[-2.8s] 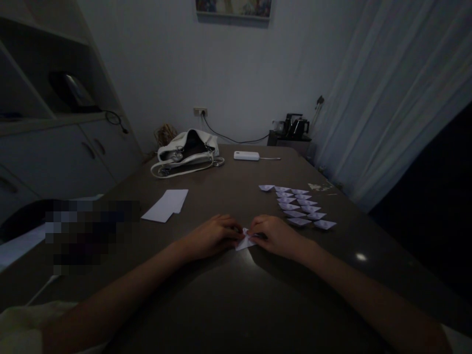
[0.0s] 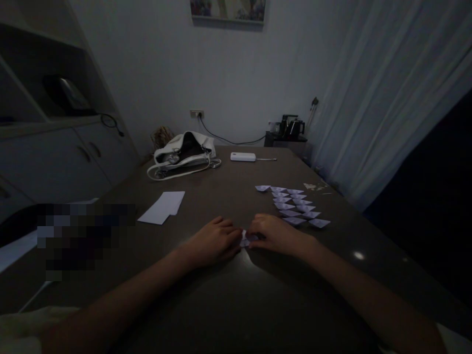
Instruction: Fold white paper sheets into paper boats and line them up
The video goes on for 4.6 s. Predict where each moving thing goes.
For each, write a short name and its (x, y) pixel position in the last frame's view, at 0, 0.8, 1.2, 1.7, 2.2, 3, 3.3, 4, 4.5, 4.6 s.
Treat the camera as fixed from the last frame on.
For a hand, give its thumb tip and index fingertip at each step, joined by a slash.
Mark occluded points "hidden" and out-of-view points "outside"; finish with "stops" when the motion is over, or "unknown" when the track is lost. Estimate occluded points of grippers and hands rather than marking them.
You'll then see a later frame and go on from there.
white paper being folded into a boat: (244, 239) (243, 239) (242, 238) (242, 238) (242, 236) (242, 238) (242, 237) (241, 228) (240, 231) (240, 234)
left hand: (240, 247)/(241, 241) (238, 238)/(236, 242) (238, 237)/(239, 235) (231, 236)/(236, 234) (229, 237)/(239, 242) (219, 237)/(227, 243) (230, 239)/(231, 234) (233, 232)/(234, 228) (235, 233)/(235, 234) (234, 236)/(235, 237)
right hand: (250, 247)/(249, 241) (246, 238)/(247, 238) (246, 236)/(246, 235) (249, 235)/(247, 233) (253, 233)/(247, 239) (269, 228)/(257, 239) (262, 231)/(254, 235) (246, 233)/(246, 228) (243, 233)/(245, 235) (244, 236)/(244, 238)

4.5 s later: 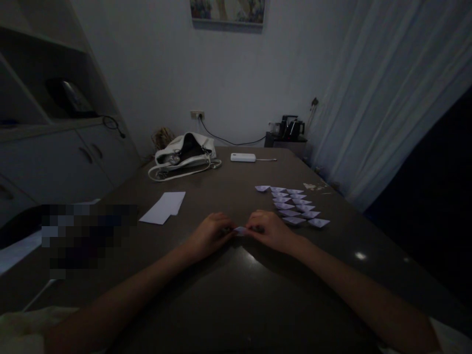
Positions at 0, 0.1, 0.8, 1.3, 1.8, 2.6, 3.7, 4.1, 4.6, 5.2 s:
left hand: (235, 233)/(235, 234) (235, 236)/(236, 236) (236, 237)/(235, 238) (235, 237)/(236, 234) (237, 245)/(235, 247) (225, 244)/(223, 248) (235, 233)/(237, 235) (240, 232)/(236, 240) (239, 230)/(240, 231) (242, 235)/(239, 230)
right hand: (243, 233)/(246, 235) (245, 236)/(244, 238) (247, 240)/(245, 236) (247, 239)/(246, 233) (250, 241)/(245, 245) (268, 236)/(258, 243) (244, 227)/(247, 230) (242, 224)/(245, 230) (242, 223)/(244, 224) (239, 229)/(245, 220)

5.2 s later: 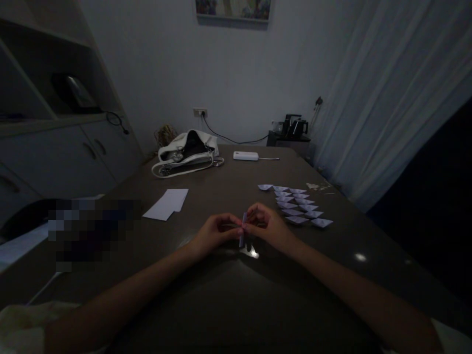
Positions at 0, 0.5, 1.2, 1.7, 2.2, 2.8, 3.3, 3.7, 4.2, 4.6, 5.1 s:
left hand: (245, 233)/(242, 227) (246, 233)/(242, 227) (248, 236)/(244, 227) (245, 235)/(247, 226) (242, 228)/(243, 221) (239, 224)/(239, 221) (242, 228)/(241, 229) (242, 228)/(238, 220) (238, 229)/(238, 230) (238, 230)/(236, 232) (240, 234)/(238, 235)
right hand: (242, 227)/(247, 218) (242, 228)/(247, 217) (246, 231)/(246, 214) (245, 232)/(244, 217) (247, 223)/(251, 213) (241, 229)/(239, 223) (243, 226)/(239, 221) (243, 223)/(243, 231) (240, 224)/(238, 224) (239, 226)/(240, 228) (244, 230)/(244, 231)

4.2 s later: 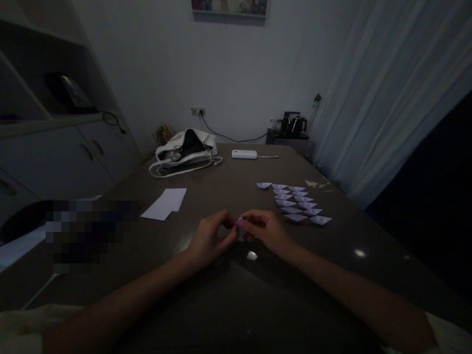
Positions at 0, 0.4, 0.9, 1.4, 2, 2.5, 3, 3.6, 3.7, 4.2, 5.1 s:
left hand: (237, 228)/(236, 229) (236, 229)/(235, 231) (238, 233)/(237, 234) (238, 233)/(238, 233) (241, 222)/(239, 226) (234, 218)/(239, 216) (240, 228)/(235, 231) (240, 228)/(238, 227) (239, 225)/(238, 225) (238, 227)/(235, 229) (241, 223)/(239, 227)
right hand: (238, 223)/(236, 223) (237, 225)/(238, 227) (242, 229)/(243, 230) (242, 226)/(240, 226) (242, 220)/(243, 224) (246, 216)/(245, 217) (244, 218)/(242, 218) (240, 227)/(238, 221) (240, 224)/(239, 221) (238, 224)/(244, 227) (241, 225)/(242, 224)

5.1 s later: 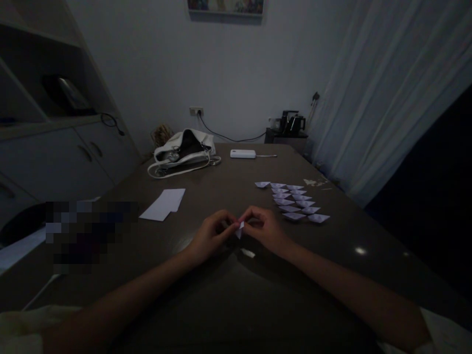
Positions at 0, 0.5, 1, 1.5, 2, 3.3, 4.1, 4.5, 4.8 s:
white paper being folded into a boat: (240, 229) (238, 229) (236, 226) (237, 224) (236, 228) (238, 226) (238, 221) (238, 220) (242, 219)

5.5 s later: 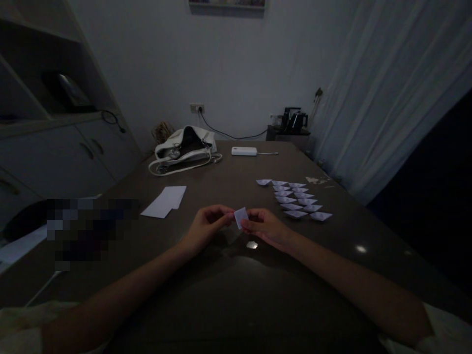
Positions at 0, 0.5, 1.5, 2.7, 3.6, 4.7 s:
white paper being folded into a boat: (241, 217) (241, 219) (240, 219) (242, 231) stops
left hand: (235, 215)/(235, 217) (237, 217)/(235, 220) (234, 214)/(231, 221) (240, 237)/(241, 235) (238, 233)/(237, 234) (236, 225)/(232, 229)
right hand: (241, 224)/(238, 222) (240, 225)/(237, 223) (239, 222)/(240, 224) (246, 234)/(246, 230) (248, 231)/(246, 234) (246, 225)/(250, 228)

